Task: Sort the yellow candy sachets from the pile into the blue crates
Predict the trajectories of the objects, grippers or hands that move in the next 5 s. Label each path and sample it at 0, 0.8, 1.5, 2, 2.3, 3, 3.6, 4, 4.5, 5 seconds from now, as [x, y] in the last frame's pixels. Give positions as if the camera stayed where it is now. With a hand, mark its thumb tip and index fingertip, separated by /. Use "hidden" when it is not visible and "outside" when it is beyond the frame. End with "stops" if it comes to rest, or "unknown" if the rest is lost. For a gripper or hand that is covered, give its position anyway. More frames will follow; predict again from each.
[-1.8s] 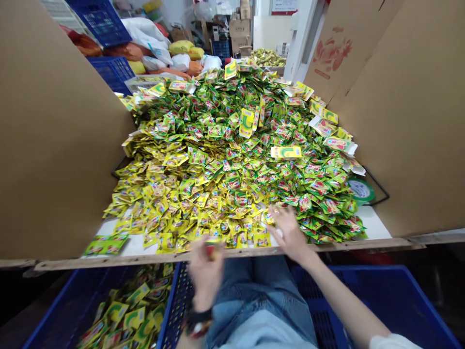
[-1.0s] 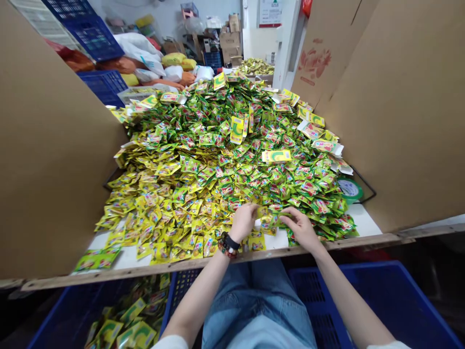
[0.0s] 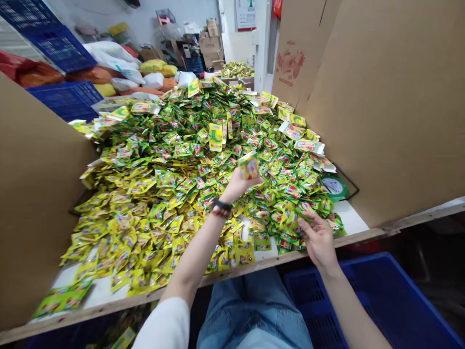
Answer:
small yellow candy box: [249, 166] [239, 253] [242, 262] [241, 259] [240, 259] outside hidden hidden hidden hidden
small yellow candy box: [216, 137] [216, 137] [216, 137] [216, 137] [216, 137] [216, 137] [216, 137] [216, 137] [215, 134] [231, 206]
pair of yellow and green sachets: [292, 217] [254, 251] hidden hidden hidden hidden hidden hidden hidden hidden
pair of yellow and green sachets: hidden hidden hidden hidden hidden [260, 231] [226, 239] [242, 236] [256, 232] [264, 209]
left hand: [264, 179]/[258, 171] [238, 264]/[241, 239] [249, 260]/[242, 243] [252, 262]/[237, 243] [248, 261]/[238, 241] [79, 327]/[41, 334] [212, 240]/[219, 237] [197, 189]/[205, 180] [220, 139]/[210, 130] [218, 207]/[230, 211]
right hand: [297, 219]/[299, 214] [253, 248]/[253, 246] [241, 252]/[234, 250] [239, 258]/[233, 248] [240, 256]/[235, 246] [265, 243]/[258, 235] [229, 248]/[234, 243] [243, 239]/[246, 236] [257, 232]/[259, 228] [266, 207]/[270, 203]

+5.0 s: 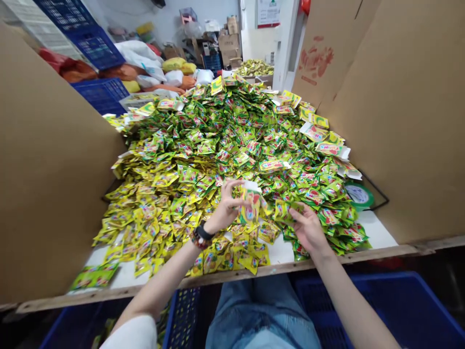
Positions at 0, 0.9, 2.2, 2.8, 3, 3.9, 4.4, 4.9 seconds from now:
small yellow candy box: [251, 205] [255, 247] [250, 260] hidden hidden hidden hidden hidden
small yellow candy box: [246, 211] [234, 236] [234, 236] [234, 236] [234, 236] [234, 236] [238, 230] [243, 251]
pair of yellow and green sachets: [286, 211] [260, 233] hidden hidden hidden hidden hidden hidden
pair of yellow and green sachets: hidden hidden [267, 234] [266, 230] [276, 228] [278, 236] [262, 233] [257, 239]
left hand: [237, 205]/[250, 210] [256, 253]/[255, 229] [260, 257]/[249, 235] [214, 269]/[213, 268] [249, 222]/[253, 218] [239, 230]/[244, 211] [243, 230]/[234, 209] [254, 246]/[249, 228]
right hand: [289, 209]/[292, 205] [261, 236]/[256, 236] [246, 264]/[239, 247] [270, 233]/[267, 229] [274, 230]/[275, 227] [276, 236]/[277, 227] [261, 235]/[257, 234] [266, 235]/[262, 237]

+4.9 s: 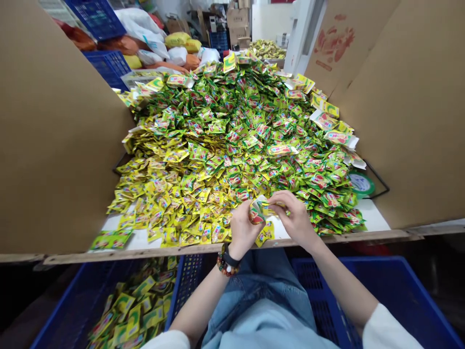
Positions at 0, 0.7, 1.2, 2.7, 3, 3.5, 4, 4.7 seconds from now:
small yellow candy box: [257, 211] [256, 226] [258, 228] hidden hidden hidden hidden hidden
small yellow candy box: [282, 149] [282, 149] [282, 149] [282, 149] [282, 149] [285, 149] [268, 208] [267, 227]
pair of yellow and green sachets: hidden hidden hidden [278, 208] [256, 207] [297, 210] [282, 203] hidden
left hand: [259, 220]/[256, 203] [263, 228]/[256, 214] [267, 233]/[258, 221] [243, 208]/[248, 208] [252, 206]/[255, 207] [285, 155]/[281, 143] [265, 219]/[268, 198] [269, 235]/[261, 216]
right hand: [274, 206]/[270, 207] [260, 219]/[253, 212] [260, 222]/[256, 207] [281, 205]/[277, 203] [262, 206]/[261, 204] [303, 207]/[298, 205] [290, 201]/[281, 200] [275, 222]/[274, 204]

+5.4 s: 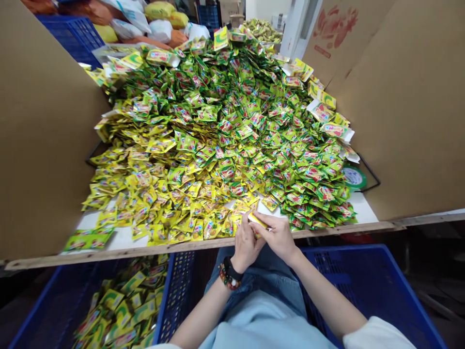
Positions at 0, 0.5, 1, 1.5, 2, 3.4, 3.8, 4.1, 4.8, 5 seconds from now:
small yellow candy box: [256, 225] [255, 225] [134, 264] hidden hidden hidden hidden hidden hidden hidden
small yellow candy box: [337, 132] [337, 132] [337, 132] [337, 132] [337, 132] hidden [275, 161] [271, 181] [266, 221] [264, 223]
small yellow candy box: hidden hidden hidden hidden hidden hidden [284, 148] [281, 161] stops
pair of yellow and green sachets: hidden hidden [270, 203] [277, 200] [251, 201] hidden [301, 148] [290, 169] hidden hidden
left hand: [262, 231]/[251, 210] [260, 230]/[248, 210] [157, 252]/[133, 252] [235, 195]/[239, 190] [245, 196]/[245, 200] [285, 160]/[285, 151] [275, 170]/[272, 152] [272, 186]/[269, 169] [272, 226]/[261, 211] [266, 227]/[260, 213]
right hand: [254, 222]/[249, 214] [253, 218]/[250, 211] [276, 210]/[267, 203] [283, 197]/[282, 198] [258, 194]/[259, 197] unknown

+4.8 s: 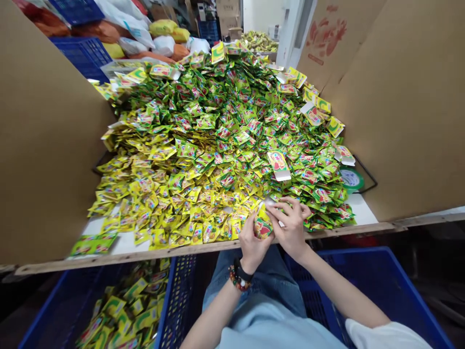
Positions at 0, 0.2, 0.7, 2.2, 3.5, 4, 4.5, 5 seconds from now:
small yellow candy box: [263, 224] [261, 226] [262, 227] [75, 314] hidden hidden hidden hidden
green candy sachet: hidden hidden hidden hidden [268, 214] [259, 213] [255, 215] [308, 212]
left hand: [269, 229]/[259, 214] [264, 230]/[258, 217] [268, 233]/[258, 220] [126, 281]/[90, 285] [224, 200]/[232, 199] [242, 217]/[244, 207] [248, 211]/[246, 211] [270, 175]/[278, 164]
right hand: [270, 215]/[260, 209] [266, 223]/[254, 215] [261, 225]/[260, 207] [268, 219]/[262, 212] [268, 213]/[267, 212] [257, 210]/[259, 208] [258, 211]/[259, 206] [311, 209]/[312, 205]

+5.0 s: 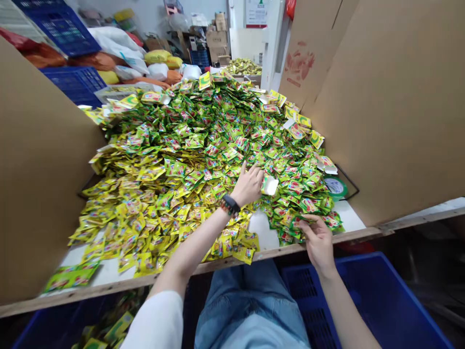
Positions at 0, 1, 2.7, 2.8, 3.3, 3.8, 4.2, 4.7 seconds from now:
small yellow candy box: [264, 182] [248, 246] outside hidden hidden hidden hidden hidden
green candy sachet: hidden hidden hidden hidden [258, 247] [245, 255] stops
left hand: [259, 189]/[266, 179] [255, 252]/[246, 234] [140, 299]/[131, 290] [201, 271]/[202, 273] [238, 242]/[235, 244] [238, 248]/[234, 244] [233, 246]/[229, 237] [234, 250]/[227, 240]
right hand: [299, 221]/[300, 217] [252, 238]/[245, 230] [267, 215]/[265, 216] [267, 212]/[264, 217] [263, 245]/[267, 245] [250, 252]/[256, 256] [253, 251]/[252, 260] [245, 248]/[243, 244]

